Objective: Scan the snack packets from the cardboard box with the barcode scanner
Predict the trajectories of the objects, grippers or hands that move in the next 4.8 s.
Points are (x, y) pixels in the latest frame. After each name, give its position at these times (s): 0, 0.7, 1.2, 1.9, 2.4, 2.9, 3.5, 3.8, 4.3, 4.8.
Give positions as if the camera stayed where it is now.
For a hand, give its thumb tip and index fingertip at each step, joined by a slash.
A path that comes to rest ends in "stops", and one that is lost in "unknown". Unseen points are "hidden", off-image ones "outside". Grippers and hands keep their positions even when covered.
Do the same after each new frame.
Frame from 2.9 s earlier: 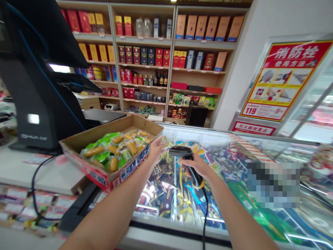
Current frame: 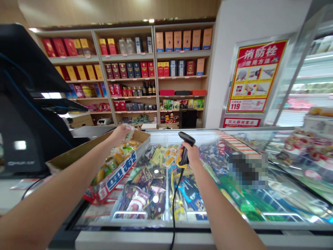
black and yellow barcode scanner: (186, 147) (173, 156) (172, 159) (181, 149) (193, 144) (187, 146) (184, 147) (183, 147) (179, 152) (172, 162)
green and yellow snack packet: (129, 132) (154, 151) (153, 151) (157, 151) hidden hidden hidden hidden hidden hidden
green and yellow snack packet: hidden hidden hidden hidden hidden hidden hidden (139, 132) (152, 150) (152, 151)
left hand: (131, 130)/(132, 132) (159, 153)/(158, 150) (160, 153)/(159, 150) (162, 153)/(160, 151) (181, 140)/(177, 138) (147, 133)/(143, 135) unknown
right hand: (182, 142)/(183, 146) (167, 156)/(169, 159) (165, 159)/(167, 163) (177, 147)/(178, 150) (190, 140)/(190, 143) (184, 142)/(184, 145) (181, 144)/(182, 148) (180, 144)/(180, 148) (174, 150)/(174, 151) (165, 162)/(166, 163)

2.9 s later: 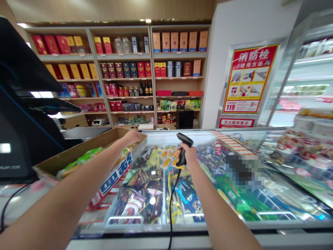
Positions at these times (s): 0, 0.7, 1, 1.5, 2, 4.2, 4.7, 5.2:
black and yellow barcode scanner: (184, 147) (181, 148) (180, 148) (176, 153) (168, 163) (183, 147) (180, 149) (174, 156)
green and yellow snack packet: hidden hidden (135, 133) (149, 151) (149, 153) hidden hidden hidden
green and yellow snack packet: hidden hidden hidden hidden hidden hidden (141, 142) (150, 154)
right hand: (181, 143)/(181, 146) (178, 145)/(179, 149) (177, 145)/(177, 150) (171, 151)/(171, 152) (162, 164)/(163, 165) (180, 143)/(180, 147) (176, 145)/(177, 148) (168, 154)/(169, 156)

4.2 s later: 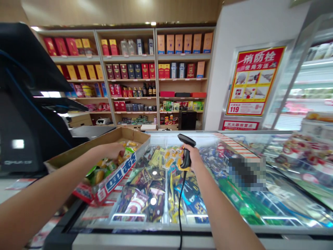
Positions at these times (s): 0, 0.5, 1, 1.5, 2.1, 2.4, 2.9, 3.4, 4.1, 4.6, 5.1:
black and yellow barcode scanner: (187, 148) (184, 150) (177, 157) (172, 164) (173, 163) (173, 162) (189, 148) (189, 147) (186, 149) (183, 150) (174, 161)
green and yellow snack packet: hidden (145, 142) (154, 154) (152, 151) (153, 153) (153, 152) (166, 151) hidden hidden hidden hidden
green and yellow snack packet: hidden hidden hidden hidden hidden hidden hidden hidden hidden (147, 140) (150, 154)
left hand: (117, 160)/(121, 157) (149, 140)/(149, 141) (154, 153)/(154, 150) (154, 151)/(152, 150) (155, 152)/(153, 149) (155, 152)/(154, 150) (168, 149)/(165, 147) (174, 143)/(173, 141) (124, 151)/(123, 149) (150, 136)/(148, 137) (152, 148)/(149, 150)
right hand: (183, 144)/(183, 147) (180, 146)/(180, 149) (171, 155)/(172, 157) (165, 163)/(168, 165) (166, 162)/(169, 166) (166, 162)/(168, 164) (185, 144)/(186, 147) (186, 143)/(186, 146) (182, 145)/(182, 148) (179, 146)/(179, 150) (167, 162)/(170, 164)

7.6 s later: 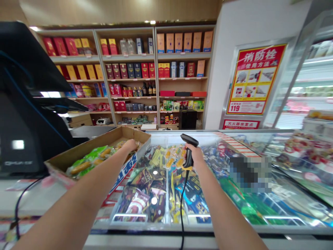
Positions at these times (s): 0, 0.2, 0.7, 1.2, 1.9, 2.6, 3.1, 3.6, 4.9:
black and yellow barcode scanner: (189, 148) (187, 149) (177, 157) (173, 161) (176, 156) (180, 151) (178, 153) (175, 155) (171, 160)
green and yellow snack packet: hidden (139, 132) (155, 153) (154, 153) (155, 154) hidden hidden hidden hidden
green and yellow snack packet: hidden hidden hidden hidden hidden hidden hidden (147, 128) (154, 151)
left hand: (140, 145)/(135, 144) (140, 139)/(138, 137) (161, 159)/(158, 153) (160, 160)/(158, 152) (160, 158)/(155, 154) (147, 135)/(145, 136) (141, 145)/(139, 144) (148, 132)/(147, 132) (158, 156)/(157, 151)
right hand: (185, 144)/(186, 147) (182, 145)/(183, 148) (171, 155)/(172, 157) (166, 160)/(168, 163) (170, 155)/(171, 158) (175, 148)/(175, 152) (172, 151)/(173, 155) (170, 153)/(171, 157) (164, 159)/(167, 163)

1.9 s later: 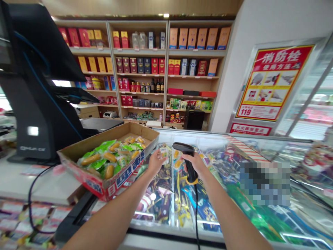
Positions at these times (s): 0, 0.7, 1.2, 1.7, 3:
green and yellow snack packet: hidden hidden hidden (157, 125) (164, 149)
left hand: (169, 157)/(164, 152) (156, 132)/(154, 133) (149, 141)/(147, 141) (158, 129)/(157, 129) (168, 155)/(166, 150)
right hand: (181, 155)/(182, 159) (187, 149)/(187, 153) (185, 151)/(185, 155) (182, 153)/(182, 157) (176, 159)/(178, 163)

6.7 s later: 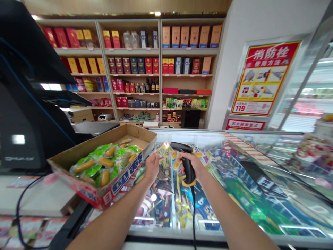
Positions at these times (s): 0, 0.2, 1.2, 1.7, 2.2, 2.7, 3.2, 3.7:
black and yellow barcode scanner: (186, 158) (189, 154) (194, 149) (193, 150) (192, 151) (190, 153) (183, 159) (182, 161)
right hand: (181, 153)/(180, 158) (185, 150)/(183, 154) (190, 145)/(189, 150) (189, 146)/(187, 151) (188, 147)/(187, 152) (185, 149)/(186, 152) (177, 156)/(178, 159) (175, 158)/(176, 161)

